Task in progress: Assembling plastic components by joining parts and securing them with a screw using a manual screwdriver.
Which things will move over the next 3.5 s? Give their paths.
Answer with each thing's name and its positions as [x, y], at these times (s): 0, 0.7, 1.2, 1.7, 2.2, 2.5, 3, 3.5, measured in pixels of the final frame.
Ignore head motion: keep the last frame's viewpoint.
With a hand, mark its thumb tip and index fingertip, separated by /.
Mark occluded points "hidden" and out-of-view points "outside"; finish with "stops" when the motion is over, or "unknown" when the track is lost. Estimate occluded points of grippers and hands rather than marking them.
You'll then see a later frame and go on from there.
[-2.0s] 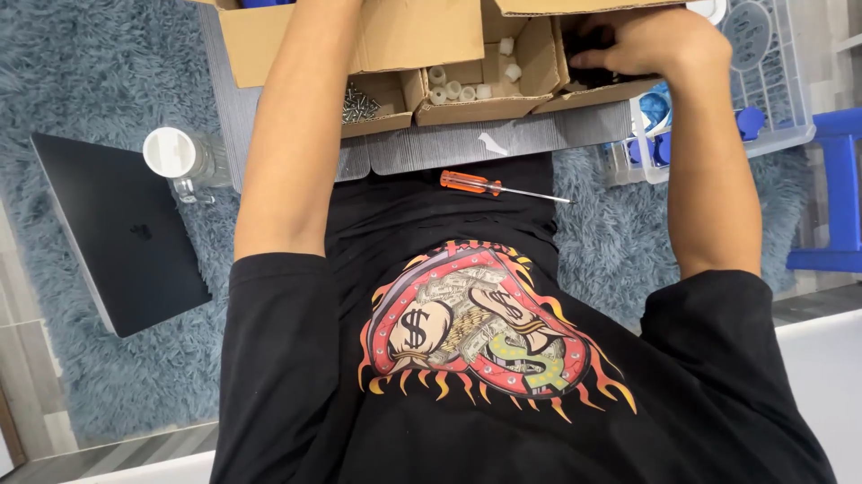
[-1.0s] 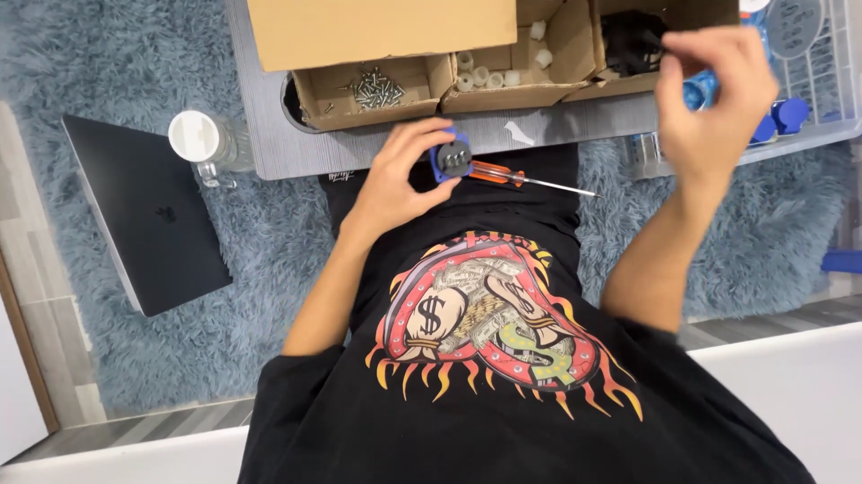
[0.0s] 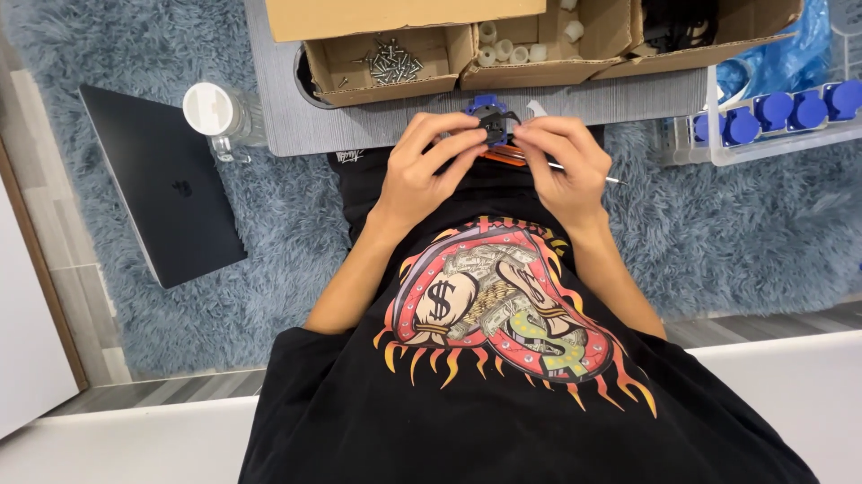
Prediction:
blue socket cover with black terminal core: [490, 121] [491, 123] [488, 122] [489, 123] [487, 126] [486, 125] [485, 129] [489, 142]
black rubber gasket: [500, 126] [492, 120] [488, 121] [489, 123] [487, 127] [486, 126] [485, 130] [489, 146]
left hand: [479, 142]/[487, 133] [470, 132]/[478, 131] [470, 134]/[477, 132] [475, 140]/[477, 136] [471, 145]/[474, 148] [488, 163]/[460, 145] [488, 156]/[467, 117] [492, 163]/[470, 131]
right hand: [518, 134]/[518, 130] [509, 129]/[506, 127] [505, 127]/[501, 124] [506, 129]/[505, 128] [509, 136]/[504, 141] [512, 137]/[504, 142] [509, 144]/[504, 148] [510, 128]/[510, 127]

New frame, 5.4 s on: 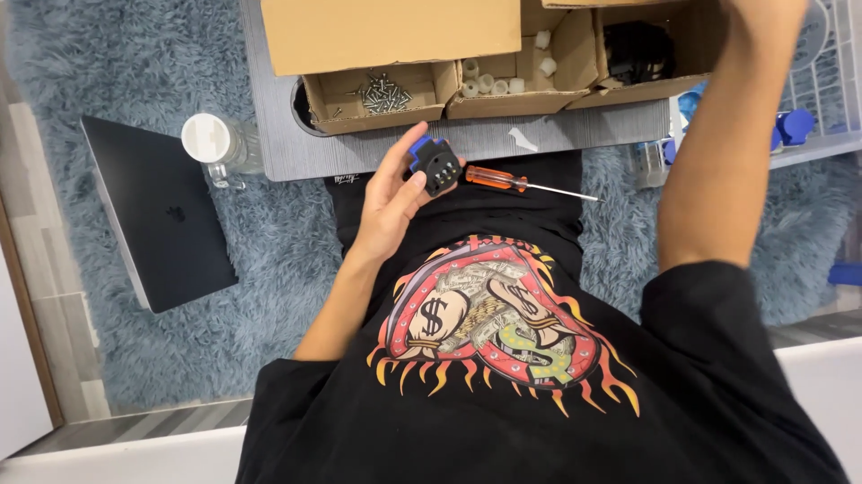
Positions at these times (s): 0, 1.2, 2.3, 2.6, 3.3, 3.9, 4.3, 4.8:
blue socket cover with black terminal core: [435, 164] [449, 185] [456, 200] [446, 186] [428, 179] [424, 181] [428, 182] [437, 191]
white plastic socket housing: hidden [492, 175] [470, 178] [457, 161] [438, 156] [437, 160] stops
small white plastic gland nut: hidden hidden hidden hidden hidden [534, 146] [488, 167] [476, 176]
left hand: [423, 176]/[423, 127] [468, 217]/[443, 160] [462, 218]/[455, 147] [453, 199]/[440, 141] [438, 186]/[439, 149] [436, 189]/[439, 146] [443, 191]/[438, 141] [457, 203]/[444, 144]

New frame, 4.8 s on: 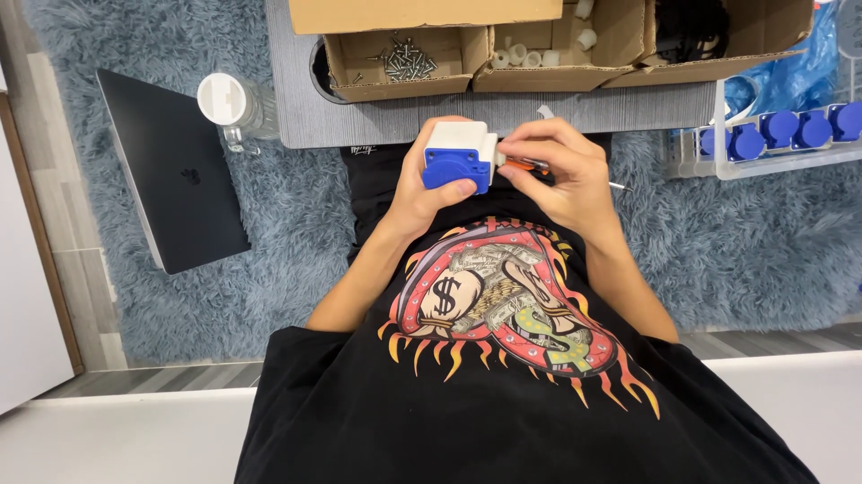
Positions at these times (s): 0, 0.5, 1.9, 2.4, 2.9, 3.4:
blue socket cover with black terminal core: [455, 171] [467, 182] [482, 128] [486, 116] stops
white plastic socket housing: [462, 142] [468, 152] [477, 133] [481, 122] stops
orange-handled screwdriver: [540, 167] [540, 167] [543, 175] [676, 137] [480, 46] [506, 47]
left hand: [476, 185]/[467, 121] [495, 206]/[481, 139] [498, 161]/[468, 103] [495, 146]/[461, 90] [497, 142]/[462, 90] [487, 145]/[449, 90]
right hand: [501, 164]/[501, 144] [501, 171]/[506, 160] [530, 186]/[531, 161] [720, 156]/[766, 123] [493, 63]/[529, 35] [526, 60]/[581, 33]

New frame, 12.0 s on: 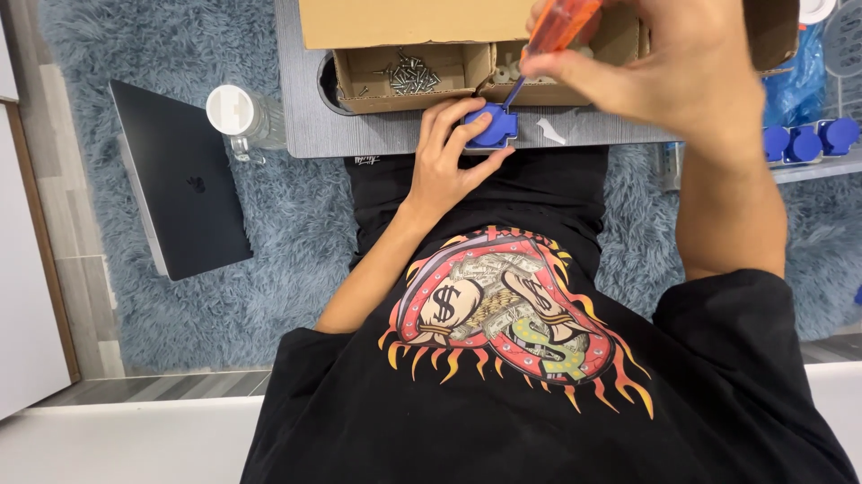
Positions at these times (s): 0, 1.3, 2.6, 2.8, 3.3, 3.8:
orange-handled screwdriver: hidden [502, 52] [632, 88] [630, 93] [633, 97] [645, 92]
small metal screw: hidden hidden [440, 107] [442, 112] [444, 119] [486, 138]
left hand: [509, 145]/[488, 119] [491, 151]/[479, 123] [446, 117]/[436, 94] [442, 118]/[441, 105] [440, 123]/[442, 114] [493, 144]/[486, 130]

